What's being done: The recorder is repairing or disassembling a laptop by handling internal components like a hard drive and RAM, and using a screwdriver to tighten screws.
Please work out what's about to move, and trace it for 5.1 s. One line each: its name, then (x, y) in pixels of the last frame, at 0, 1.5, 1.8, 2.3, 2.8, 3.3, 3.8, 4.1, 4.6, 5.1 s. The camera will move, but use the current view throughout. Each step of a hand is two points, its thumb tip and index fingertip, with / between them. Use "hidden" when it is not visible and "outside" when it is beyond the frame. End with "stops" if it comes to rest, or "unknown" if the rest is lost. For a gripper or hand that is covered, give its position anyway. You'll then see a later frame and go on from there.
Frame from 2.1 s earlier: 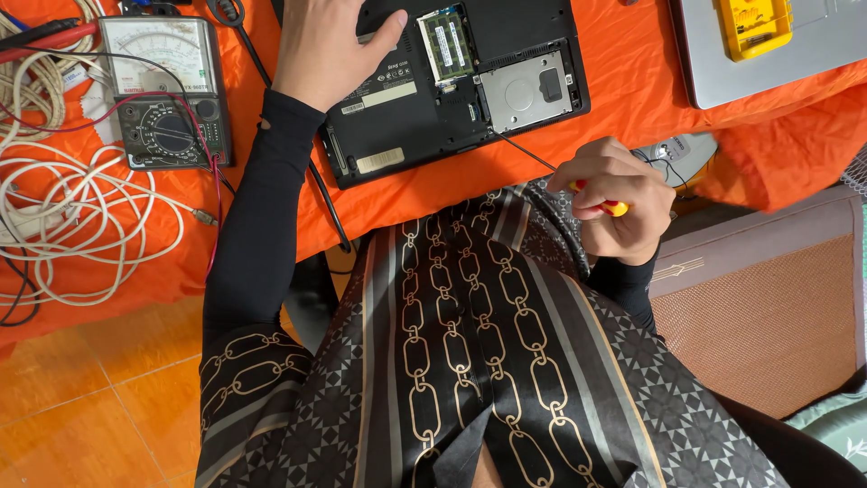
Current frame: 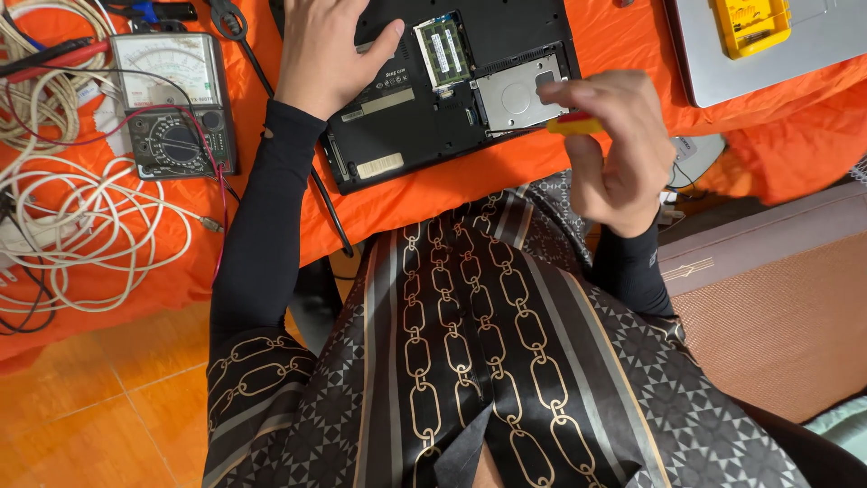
yellow and red screwdriver: (558, 126) (551, 104) (555, 107) (553, 100) (546, 100) (545, 98) (541, 100) stops
right hand: (575, 128)/(578, 85) (555, 97)/(569, 77) (565, 105)/(568, 76) (568, 89)/(563, 70) (550, 98)/(553, 80) (550, 92)/(551, 74) (543, 99)/(551, 82) (551, 94)/(551, 77) (550, 87)/(551, 67) (549, 88)/(548, 77)

